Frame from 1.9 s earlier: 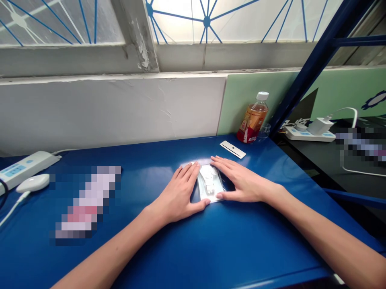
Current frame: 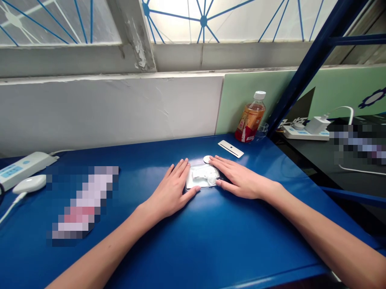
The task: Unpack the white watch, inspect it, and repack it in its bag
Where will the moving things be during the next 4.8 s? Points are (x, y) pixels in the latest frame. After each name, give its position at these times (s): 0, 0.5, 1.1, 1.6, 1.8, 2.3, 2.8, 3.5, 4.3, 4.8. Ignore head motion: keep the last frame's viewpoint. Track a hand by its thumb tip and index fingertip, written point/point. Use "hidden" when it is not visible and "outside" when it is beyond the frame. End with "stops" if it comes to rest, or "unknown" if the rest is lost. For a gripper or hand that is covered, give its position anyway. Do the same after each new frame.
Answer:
left hand: (200, 188)/(193, 165) (201, 189)/(193, 166) (198, 183)/(199, 167) (200, 187)/(200, 166) (201, 189)/(198, 166) (200, 194)/(189, 165) (195, 198)/(188, 165) (204, 193)/(202, 170) (206, 195)/(203, 171) (197, 190)/(196, 172)
right hand: (216, 184)/(208, 162) (215, 191)/(208, 161) (219, 178)/(210, 174) (216, 169)/(212, 163) (214, 182)/(206, 164) (214, 190)/(208, 164) (217, 194)/(212, 160) (211, 193)/(206, 170) (216, 183)/(201, 169) (218, 176)/(211, 174)

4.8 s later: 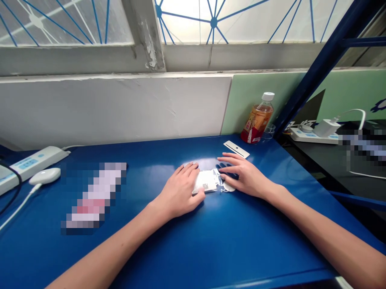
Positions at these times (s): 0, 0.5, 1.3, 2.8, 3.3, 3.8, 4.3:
white wristwatch: hidden hidden (219, 176) (241, 163) (243, 165) (229, 162) (207, 156)
left hand: (202, 188)/(202, 171) (210, 193)/(206, 172) (208, 190)/(205, 171) (211, 195)/(206, 170) (229, 184)/(231, 176) (236, 175)/(241, 190) (213, 158)/(224, 170)
right hand: (223, 176)/(217, 174) (220, 190)/(212, 178) (226, 182)/(219, 170) (234, 156)/(229, 157) (241, 148)/(231, 145) (231, 143)/(218, 138) (202, 136)/(186, 141)

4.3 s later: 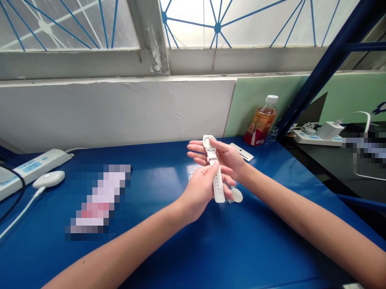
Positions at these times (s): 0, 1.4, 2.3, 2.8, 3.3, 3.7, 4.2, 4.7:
white wristwatch: (213, 158) (214, 152) (219, 157) (219, 157) (219, 156) (219, 156) (229, 142) (215, 151)
left hand: (220, 160)/(231, 173) (219, 162)/(226, 169) (231, 173)/(237, 175) (228, 172)/(237, 174) (226, 173)/(237, 175) (226, 173)/(237, 175) (208, 151)/(233, 166) (224, 161)/(225, 154)
right hand: (208, 138)/(192, 143) (216, 135)/(199, 143) (210, 142)/(198, 142) (217, 131)/(197, 145) (223, 126)/(198, 143) (219, 131)/(196, 143) (233, 120)/(232, 124) (212, 138)/(202, 144)

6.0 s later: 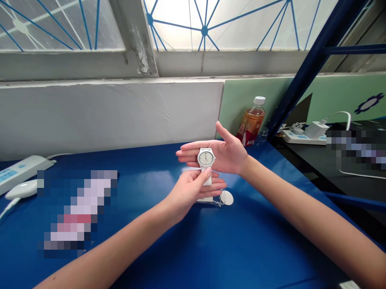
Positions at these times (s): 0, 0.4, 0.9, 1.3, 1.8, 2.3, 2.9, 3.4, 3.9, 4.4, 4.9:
white wristwatch: (206, 161) (205, 160) (208, 168) (219, 172) (216, 177) (213, 180) (212, 182) (207, 182) hidden hidden hidden
clear plastic watch bag with white card and round tag: (203, 195) (203, 195) (203, 195) (202, 192) (197, 186) stops
left hand: (214, 168)/(219, 177) (214, 167)/(218, 178) (201, 173)/(208, 166) (208, 201)/(206, 173) (199, 196)/(197, 177) (198, 195)/(194, 176) (198, 195)/(193, 177) (199, 196)/(194, 176) (199, 197)/(198, 179) (200, 200)/(198, 176) (201, 201)/(198, 176)
right hand: (214, 121)/(186, 149) (215, 120)/(186, 148) (213, 161)/(206, 167) (228, 164)/(222, 169) (226, 169)/(220, 174) (220, 179)/(218, 175) (218, 180)/(217, 179) (221, 180)/(213, 179) (214, 199)/(205, 172) (220, 179)/(214, 170) (212, 196)/(200, 183)

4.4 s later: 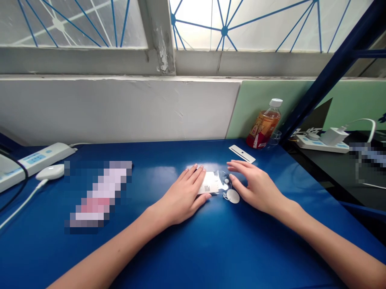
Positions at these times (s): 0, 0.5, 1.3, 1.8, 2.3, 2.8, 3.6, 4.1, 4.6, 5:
white wristwatch: hidden hidden hidden hidden hidden (223, 180) (213, 182) stops
clear plastic watch bag with white card and round tag: (210, 182) (208, 183) (208, 184) (210, 182) (213, 178) (222, 186) (214, 187) stops
left hand: (211, 196)/(209, 173) (211, 196)/(209, 173) (212, 197)/(210, 175) (209, 193)/(209, 174) (208, 189)/(208, 167) (202, 184)/(205, 160) (212, 206)/(207, 168) unknown
right hand: (232, 177)/(225, 168) (223, 193)/(212, 180) (218, 197)/(212, 186) (230, 179)/(215, 173) (231, 174)/(224, 172) (229, 165)/(226, 169) (225, 203)/(216, 165) (224, 207)/(216, 167) (224, 206)/(215, 166) (223, 203)/(216, 166)

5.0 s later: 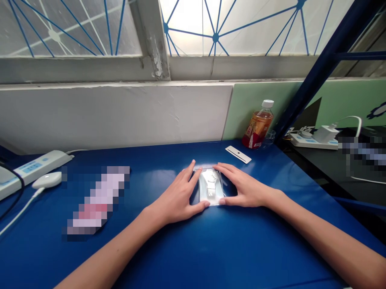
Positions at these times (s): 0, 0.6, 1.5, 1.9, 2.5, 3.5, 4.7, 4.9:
left hand: (208, 204)/(203, 169) (205, 196)/(202, 172) (201, 200)/(196, 172) (201, 199)/(201, 173) (201, 195)/(205, 176) (203, 197)/(202, 175) (208, 201)/(202, 178) (208, 202)/(202, 177)
right hand: (221, 204)/(213, 167) (222, 189)/(216, 177) (220, 192)/(214, 167) (221, 192)/(214, 168) (220, 198)/(214, 169) (220, 183)/(213, 173) (224, 180)/(209, 172) (225, 177)/(212, 173)

